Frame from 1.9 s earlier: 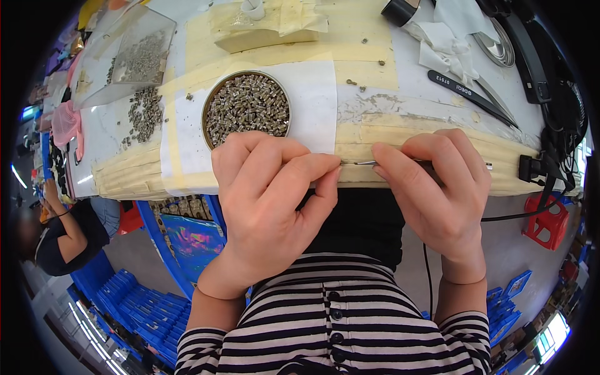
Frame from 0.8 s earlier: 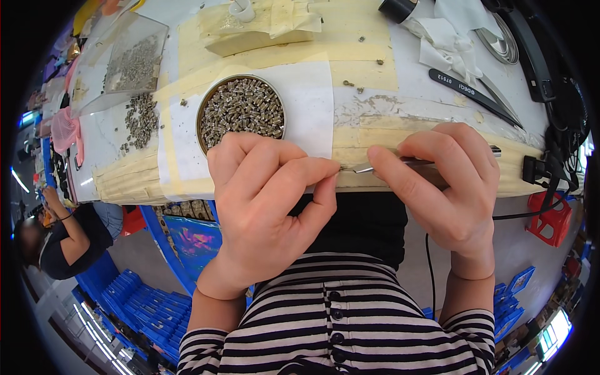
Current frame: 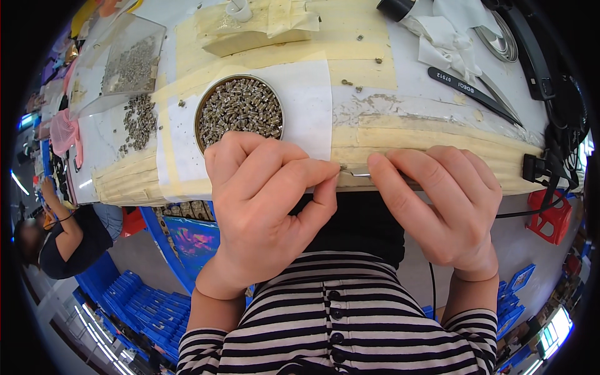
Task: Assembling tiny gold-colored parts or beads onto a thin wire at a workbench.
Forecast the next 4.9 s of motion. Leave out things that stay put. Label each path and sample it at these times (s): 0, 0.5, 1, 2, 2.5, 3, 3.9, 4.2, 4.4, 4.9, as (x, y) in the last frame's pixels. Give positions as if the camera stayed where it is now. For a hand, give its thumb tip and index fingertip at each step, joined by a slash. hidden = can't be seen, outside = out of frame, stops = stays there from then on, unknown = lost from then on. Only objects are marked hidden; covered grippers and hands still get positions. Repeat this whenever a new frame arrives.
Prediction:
silver craft knife: (405, 175) (403, 175) (408, 176) (403, 172) (390, 160) (448, 164) (430, 192) (398, 173) (359, 175) (331, 180)
tiny gold metal part: (342, 169) (342, 166) (343, 167) (344, 164) (345, 163) (347, 164) (335, 172) (315, 164) (298, 162) (290, 172)
right hand: (400, 196)/(380, 163) (399, 195)/(379, 165) (399, 195)/(382, 160) (398, 181)/(389, 163) (405, 165)/(401, 147) (418, 155)/(431, 142) (364, 175)/(331, 158) (352, 173)/(310, 112) (359, 177)/(308, 115) (362, 194)/(287, 140)

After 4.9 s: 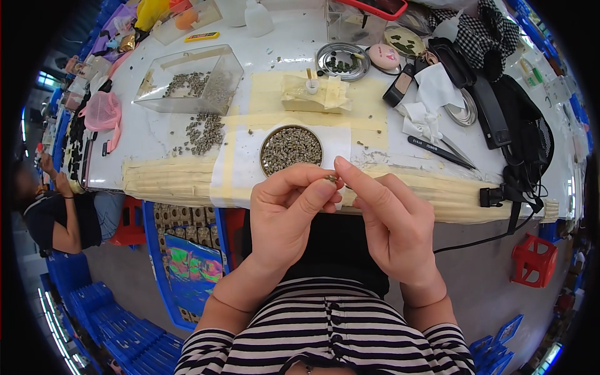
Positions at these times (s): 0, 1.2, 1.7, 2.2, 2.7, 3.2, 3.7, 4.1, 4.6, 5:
silver craft knife: (351, 188) hidden hidden hidden hidden hidden (428, 175) stops
tiny gold metal part: (333, 178) (334, 181) (333, 181) (332, 179) (333, 176) (331, 175) (337, 178) (357, 195) (360, 199) (358, 203)
left hand: (320, 188)/(328, 172) (322, 188)/(328, 175) (326, 192)/(327, 177) (326, 189)/(325, 177) (325, 188)/(327, 174) (318, 182)/(326, 170) (329, 183)/(335, 177) (349, 199)/(355, 191) (349, 202)/(356, 192) (350, 209)/(355, 200)
right hand: (364, 206)/(339, 158) (366, 207)/(337, 160) (372, 204)/(339, 164) (374, 204)/(338, 164) (372, 201)/(337, 162) (370, 195)/(343, 158) (415, 184)/(399, 149) (392, 195)/(390, 168) (361, 205)/(366, 193) (358, 202)/(362, 194)

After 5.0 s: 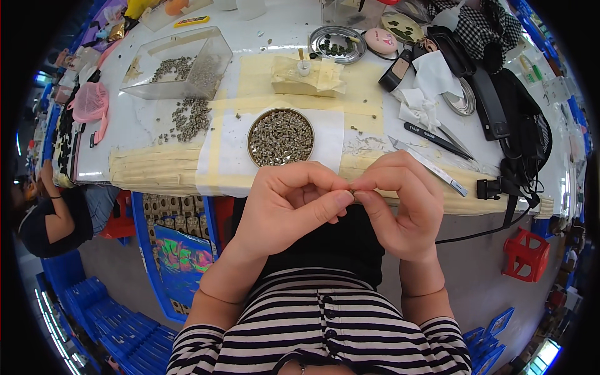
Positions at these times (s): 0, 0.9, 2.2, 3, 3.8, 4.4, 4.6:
tiny gold metal part: (352, 191) (348, 186) (344, 178) (343, 177) (336, 174) (326, 174) (330, 181)
left hand: (343, 198)/(349, 188) (332, 188)/(342, 183) (335, 184)/(332, 172) (333, 182)/(331, 171) (328, 181)/(324, 167) (318, 186)/(317, 171) (313, 185)/(325, 179)
right hand: (352, 190)/(356, 181) (354, 187)/(356, 176) (349, 187)/(347, 169) (348, 187)/(345, 166) (344, 185)/(343, 163) (338, 193)/(335, 168) (340, 189)/(340, 166)

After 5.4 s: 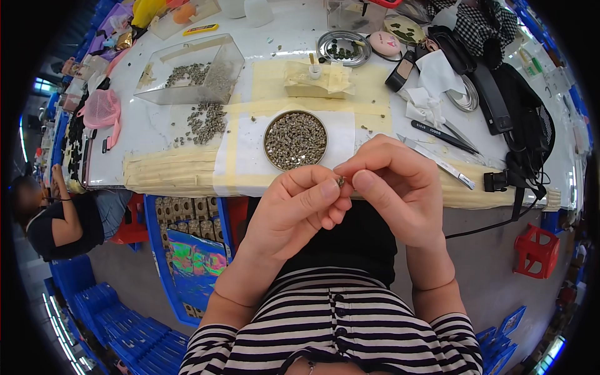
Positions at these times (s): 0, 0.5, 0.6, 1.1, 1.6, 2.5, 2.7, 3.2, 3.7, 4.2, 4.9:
tiny gold metal part: (339, 180) (343, 178) (343, 177) (341, 176) (339, 175) (339, 177) (339, 177) (334, 171) (325, 169) (318, 168) (275, 142)
left hand: (323, 181)/(340, 184) (329, 182)/(342, 179) (332, 183)/(342, 176) (334, 188)/(330, 172) (331, 185)/(327, 172) (330, 186)/(327, 172) (330, 186)/(326, 172) (327, 182)/(321, 166) (311, 176)/(316, 161) (297, 169)/(317, 170) (271, 151)/(269, 141)
right hand: (353, 178)/(341, 168) (352, 181)/(344, 169) (352, 178)/(346, 168) (349, 176)/(348, 168) (350, 182)/(342, 169) (349, 184)/(340, 169) (349, 185)/(338, 169) (349, 180)/(339, 162) (346, 192)/(334, 168) (346, 193)/(337, 166) (398, 157)/(400, 139)

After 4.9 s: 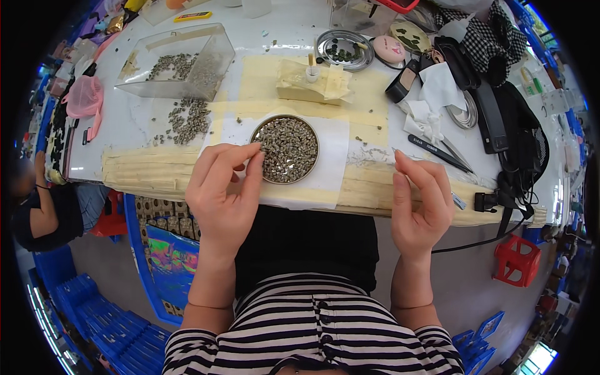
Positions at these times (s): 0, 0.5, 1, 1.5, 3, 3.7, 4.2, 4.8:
tiny gold metal part: (262, 148) (222, 135) (179, 123) (139, 113) hidden hidden (276, 146) (282, 157)
left hand: (257, 157)/(255, 146) (192, 142)/(217, 154) (193, 175)/(185, 111) (156, 183)/(128, 139) (228, 145)/(205, 113) (236, 132)/(234, 119) (264, 169)/(240, 104) (273, 164)/(272, 144)
right hand: (392, 173)/(397, 155) (380, 169)/(389, 165) (382, 167)/(388, 161) (145, 232)/(138, 185) (283, 227)/(310, 218) (310, 192)/(335, 192) (287, 164)/(276, 141) (289, 162)/(289, 150)

